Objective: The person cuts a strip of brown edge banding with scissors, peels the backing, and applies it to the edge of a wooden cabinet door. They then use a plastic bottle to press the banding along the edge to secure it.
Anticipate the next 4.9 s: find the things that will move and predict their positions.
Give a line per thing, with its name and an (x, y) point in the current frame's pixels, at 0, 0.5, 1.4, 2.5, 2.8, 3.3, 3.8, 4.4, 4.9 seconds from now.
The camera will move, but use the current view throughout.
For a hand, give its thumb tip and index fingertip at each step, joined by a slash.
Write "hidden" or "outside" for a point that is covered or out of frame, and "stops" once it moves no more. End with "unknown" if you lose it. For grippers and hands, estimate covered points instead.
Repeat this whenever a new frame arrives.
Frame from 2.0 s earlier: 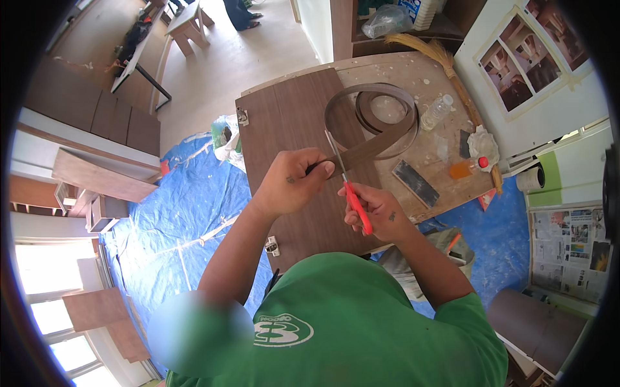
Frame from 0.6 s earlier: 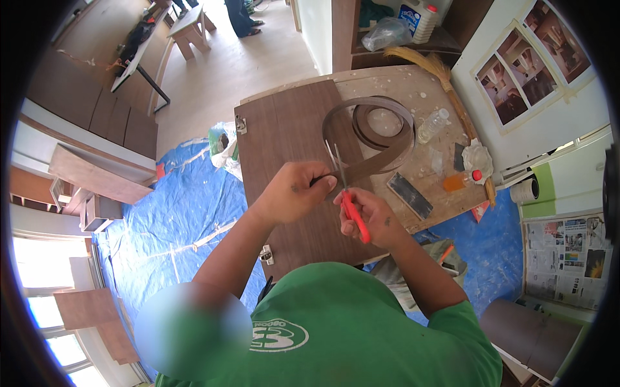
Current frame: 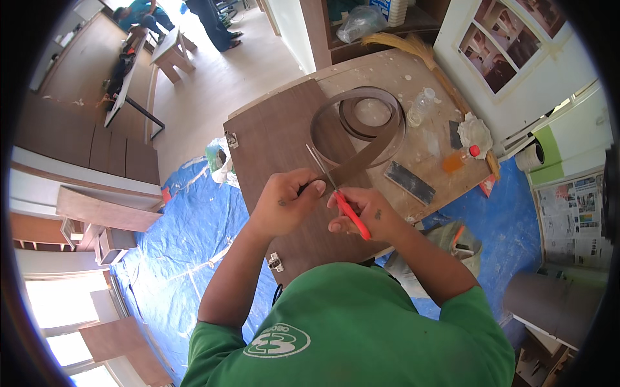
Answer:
red-handled scissors: (339, 196) (345, 195) (351, 193) (352, 188) (373, 187) (423, 190) (420, 185) (428, 185) (428, 185)
short brown edge banding strip: hidden hidden hidden (323, 176) (328, 164) (319, 166) (160, 199) (140, 297) (183, 299)
left hand: (320, 185)/(315, 196) (317, 181)/(315, 194) (320, 178)/(316, 191) (321, 171)/(318, 185) (314, 168)/(312, 183) (321, 203)/(325, 197) (420, 294)/(451, 271) outside/(469, 380) (258, 283)/(249, 263)
right hand: (327, 230)/(333, 208) (323, 228)/(332, 208) (324, 225)/(335, 210) (324, 221)/(334, 204) (348, 210)/(354, 194) (413, 205)/(436, 181) (420, 198)/(429, 181) (417, 176)/(424, 174) (382, 212)/(381, 209)

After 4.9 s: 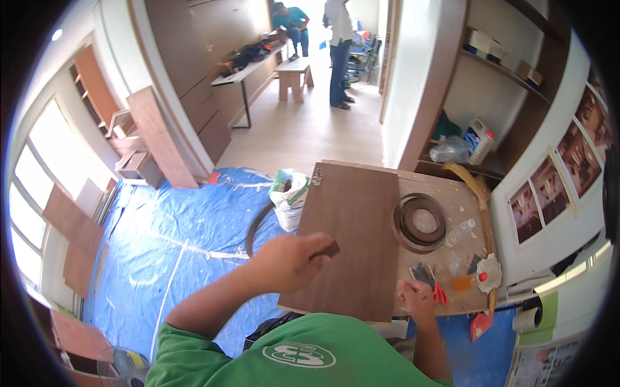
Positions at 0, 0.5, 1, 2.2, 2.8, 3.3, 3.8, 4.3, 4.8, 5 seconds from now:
short brown edge banding strip: (252, 237) (258, 282) (276, 312) (332, 323) (333, 316) stops
left hand: (323, 262)/(325, 247) (305, 301)/(296, 295) (238, 320)/(237, 325) (275, 312)/(274, 310) (275, 304)/(271, 303) (278, 302)/(274, 299) (280, 302)/(275, 299) (281, 299)/(279, 302) (287, 299)/(283, 303) (287, 298)/(282, 303)
right hand: (398, 288)/(398, 287) (315, 289)/(321, 288) (328, 298)/(341, 308) (383, 334)/(387, 340) (384, 321)/(390, 326) (386, 322)/(392, 328) (385, 321)/(389, 327) (385, 319)/(381, 322) stops

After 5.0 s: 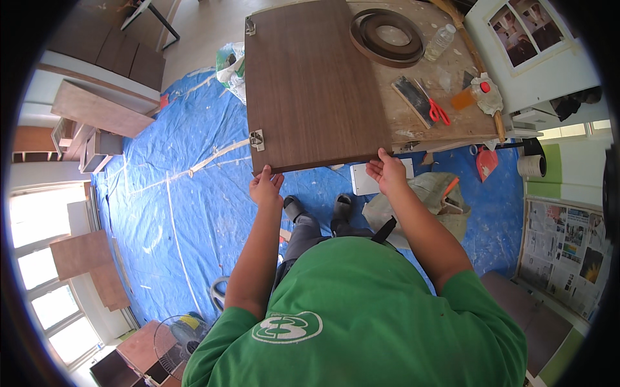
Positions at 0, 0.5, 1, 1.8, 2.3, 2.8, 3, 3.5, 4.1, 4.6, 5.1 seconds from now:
short brown edge banding strip: (320, 164) (319, 163) (322, 163) (364, 180) (422, 154) (396, 163) (383, 171) (384, 182) (403, 223) (409, 224) (389, 191)
left hand: (266, 164)/(264, 173) (265, 164)/(264, 173) (265, 164)/(263, 173) (297, 184)/(287, 161) (338, 203)/(346, 185) (320, 240)/(352, 212) (326, 246)/(360, 221) (291, 166)/(289, 161) (390, 167)/(383, 177) (397, 157)/(374, 168) (358, 88)/(351, 111)
right hand: (380, 148)/(379, 155) (380, 146)/(378, 153) (380, 146)/(377, 151) (428, 148)/(420, 138) (499, 119)/(488, 110) (454, 108)/(444, 103) (431, 113)/(422, 110) (453, 178)/(448, 178) (389, 190)/(380, 196) (386, 165)/(377, 173) (373, 147)/(368, 164)

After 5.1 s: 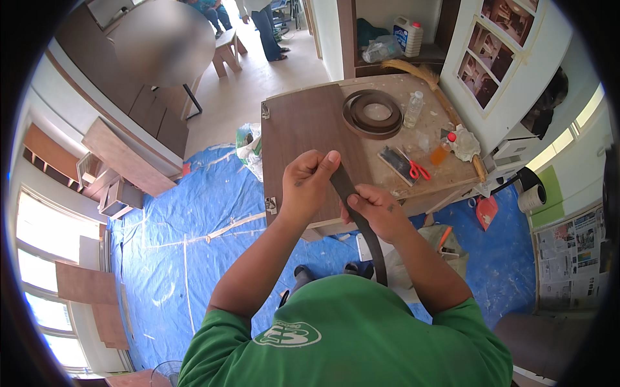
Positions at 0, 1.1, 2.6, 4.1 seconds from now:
short brown edge banding strip: (362, 224) (373, 227) (359, 216) (360, 203)
left hand: (333, 155)/(331, 171) (359, 204)/(336, 156) (362, 231)/(356, 164) (373, 226)/(359, 161)
right hand: (348, 195)/(347, 208) (353, 180)/(349, 194) (355, 193)/(347, 189) (362, 200)/(364, 207)

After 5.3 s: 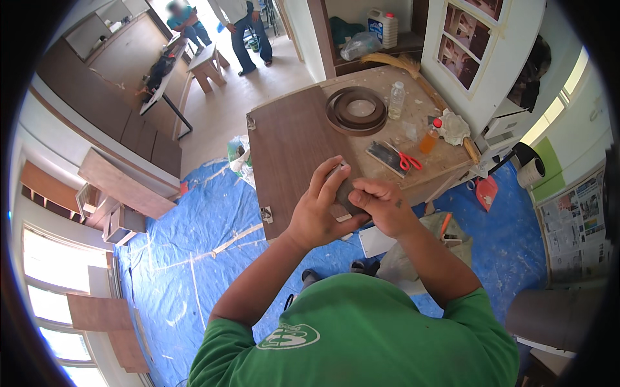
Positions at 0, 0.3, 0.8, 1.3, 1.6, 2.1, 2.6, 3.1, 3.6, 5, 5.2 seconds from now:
short brown edge banding strip: (346, 194) (344, 191) (341, 188) (338, 167) (336, 158) (329, 160) (318, 158) (322, 154) (354, 180) (316, 199) (350, 208)
left hand: (363, 220)/(345, 164) (355, 217)/(345, 168) (365, 232)/(343, 163) (364, 227)/(349, 160) (362, 225)/(351, 165) (369, 220)/(345, 153) (368, 218)/(342, 157) (367, 230)/(343, 162) (363, 239)/(349, 181) (311, 178)/(327, 201) (344, 211)/(346, 233)
right hand: (348, 196)/(343, 196) (349, 193)/(343, 198) (348, 203)/(345, 212) (349, 199)/(348, 211) (352, 199)/(350, 209) (358, 201)/(367, 211) (364, 196)/(357, 204) (358, 211)/(370, 217) (350, 217)/(365, 225) (358, 209)/(359, 218) (377, 209)/(350, 202)

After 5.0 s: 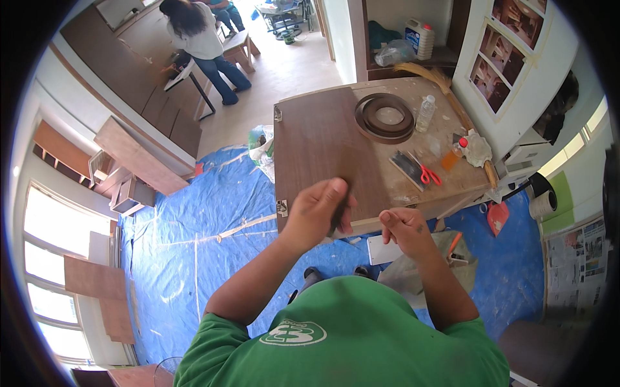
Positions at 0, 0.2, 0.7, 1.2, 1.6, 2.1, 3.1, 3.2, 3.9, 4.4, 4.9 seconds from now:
short brown edge banding strip: (341, 201) (373, 215) (370, 223) (373, 219) (376, 213) (333, 189) (310, 208) (311, 204) (309, 190) (348, 143) (339, 163)
left hand: (339, 180)/(351, 204) (367, 217)/(365, 239) (370, 228)/(369, 249) (374, 227)/(372, 243) (370, 223)/(372, 238) (352, 210)/(352, 180) (250, 173)/(271, 170) (255, 175)/(277, 172) (257, 165)/(256, 148) (320, 211)/(320, 162) (338, 210)/(301, 155)
right hand: (379, 217)/(377, 226) (401, 220)/(374, 209) (386, 210)/(360, 195) (386, 195)/(371, 170) (399, 190)/(369, 173) (353, 237)/(352, 246) (373, 239)/(381, 252) (375, 235)/(383, 248) (369, 234)/(370, 243) (374, 186)/(364, 194) (388, 196)/(382, 203)

